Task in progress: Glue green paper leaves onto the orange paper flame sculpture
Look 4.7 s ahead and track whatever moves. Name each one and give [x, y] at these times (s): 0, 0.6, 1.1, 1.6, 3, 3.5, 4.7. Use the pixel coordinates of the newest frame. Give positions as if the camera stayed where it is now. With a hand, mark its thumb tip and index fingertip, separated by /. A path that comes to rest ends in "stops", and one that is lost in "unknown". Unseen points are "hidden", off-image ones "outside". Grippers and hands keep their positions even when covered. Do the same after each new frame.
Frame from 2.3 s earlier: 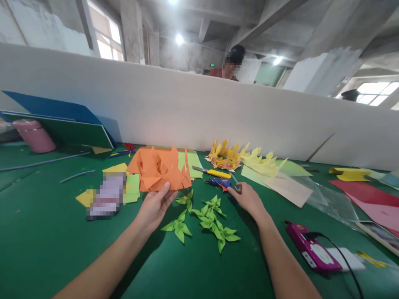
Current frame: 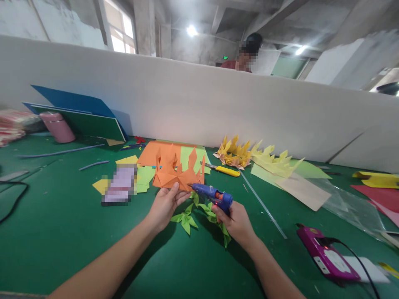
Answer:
blue hot glue gun: [215, 197] [220, 194] [217, 197] [222, 196] [216, 204] [215, 203] [236, 182]
left hand: [183, 181]/[186, 184] [181, 180]/[185, 186] [183, 180]/[186, 182] [186, 182]/[188, 185] [180, 179]/[186, 180] [179, 178]/[182, 180] [177, 177]/[179, 175]
right hand: [211, 204]/[218, 218] [215, 202]/[223, 216] [214, 205]/[221, 218] [219, 204]/[225, 218] [215, 209]/[223, 218] [216, 208]/[218, 214] [236, 184]/[245, 191]

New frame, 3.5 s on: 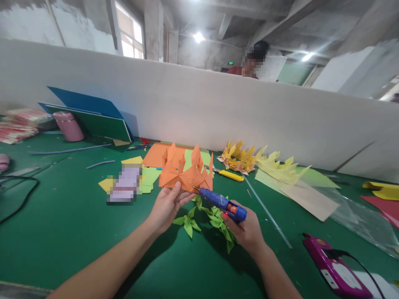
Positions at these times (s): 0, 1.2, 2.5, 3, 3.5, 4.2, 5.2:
blue hot glue gun: [224, 205] [243, 187] [240, 195] stops
green paper leaf cluster: [217, 209] [217, 209] [223, 206] [227, 190] [192, 186] stops
left hand: [184, 180]/[187, 182] [182, 178]/[184, 177] [188, 184]/[190, 184] [188, 185]/[191, 182] [189, 187]/[190, 187] [191, 185]/[192, 190] [186, 185]/[192, 181]
right hand: [220, 211]/[222, 218] [240, 189]/[249, 196] [224, 206]/[220, 205] [229, 198]/[224, 195] [200, 194]/[191, 190] [201, 195]/[191, 191] [200, 195]/[189, 187]

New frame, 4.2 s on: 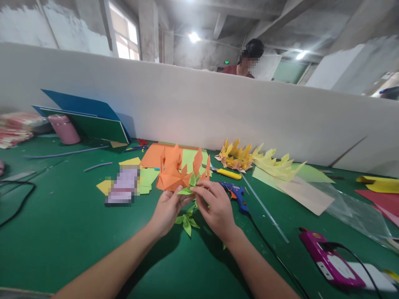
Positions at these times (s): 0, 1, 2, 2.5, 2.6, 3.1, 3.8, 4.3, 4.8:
orange paper flame sculpture: [182, 173] [183, 174] [184, 172] [184, 171] [184, 172] [190, 180] [191, 183] stops
green paper leaf cluster: [190, 186] [190, 185] [188, 184] [188, 185] [188, 185] [192, 195] stops
left hand: [188, 185]/[190, 190] [183, 185]/[189, 181] [192, 192]/[191, 190] [191, 191]/[190, 183] [192, 191]/[188, 188] [197, 195]/[189, 198] [199, 198]/[197, 199] [201, 202]/[197, 196] [200, 204]/[198, 196]
right hand: [198, 194]/[189, 190] [197, 194]/[186, 187] [195, 197]/[183, 185] [194, 197]/[183, 185] [195, 197]/[184, 184] [203, 192]/[197, 191] stops

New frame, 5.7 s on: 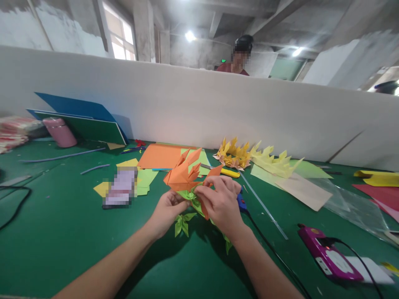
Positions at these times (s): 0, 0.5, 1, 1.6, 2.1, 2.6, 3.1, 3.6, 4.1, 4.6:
orange paper flame sculpture: [191, 181] [187, 173] [187, 173] [184, 174] [184, 174] [182, 174] [173, 163] [178, 168] stops
blue hot glue gun: [241, 201] [241, 201] [241, 201] [241, 201] [241, 201] [241, 201] [241, 201] [241, 201] [229, 189] [235, 180]
green paper leaf cluster: [191, 198] [184, 186] [177, 182] [166, 182] [163, 183] [168, 181] [158, 169] [163, 172] [164, 173] [161, 172]
left hand: [196, 204]/[192, 197] [185, 191]/[180, 182] [179, 188]/[175, 176] [188, 192]/[188, 178] [185, 190]/[186, 175] [169, 174]/[183, 172] [158, 163]/[169, 157] [162, 169]/[175, 163] [164, 170]/[175, 164] [155, 168]/[171, 162]
right hand: [198, 190]/[195, 193] [222, 179]/[222, 170] [206, 184]/[214, 169] [193, 195]/[209, 170] [200, 190]/[214, 170] [197, 192]/[211, 172] [232, 187]/[235, 188] [219, 194]/[215, 195] [232, 191]/[237, 190] [235, 190]/[239, 183]

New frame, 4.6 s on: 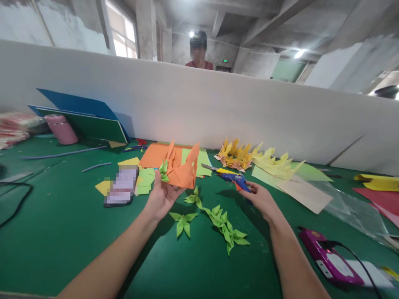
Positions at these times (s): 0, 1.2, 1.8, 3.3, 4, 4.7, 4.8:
blue hot glue gun: [237, 181] [220, 189] [220, 191] [218, 197] [224, 193] [219, 197] [225, 196]
left hand: [158, 168]/[173, 162] [190, 185]/[182, 167] [191, 187]/[188, 184] [193, 188]/[191, 186] [190, 188]/[185, 189] [193, 188]/[190, 185] [192, 188]/[189, 185]
right hand: [237, 191]/[241, 184] [216, 200]/[216, 203] [216, 198]/[220, 205] [215, 204]/[216, 204] [220, 199]/[223, 203] [217, 203]/[217, 203] [219, 202]/[218, 200]

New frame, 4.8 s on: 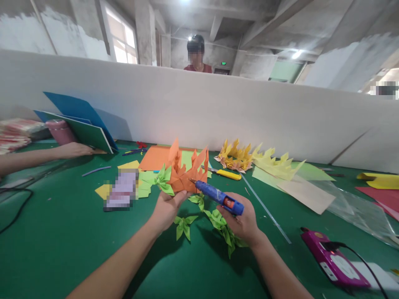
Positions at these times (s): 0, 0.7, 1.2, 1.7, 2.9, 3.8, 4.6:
orange paper flame sculpture: [188, 173] [179, 169] [181, 169] [182, 169] [179, 168] [176, 171] [183, 174]
blue hot glue gun: [222, 198] [221, 196] [235, 175] [228, 184] [233, 192] stops
green paper leaf cluster: [163, 179] [153, 175] [153, 176] [154, 177] [154, 177] [153, 179] [162, 185]
green paper leaf cluster: [198, 200] [198, 200] [198, 200] [198, 200] [202, 206] [202, 201] [189, 182]
left hand: [192, 190]/[188, 187] [184, 185]/[173, 190] [185, 187]/[176, 190] [186, 187]/[181, 186] [183, 185]/[177, 185] [185, 185]/[180, 177] [193, 197]/[190, 185]
right hand: [219, 204]/[218, 202] [220, 203]/[219, 198] [234, 181]/[237, 185] [230, 186]/[240, 190] [213, 204]/[197, 205] [211, 194]/[206, 198] [203, 193]/[189, 187]

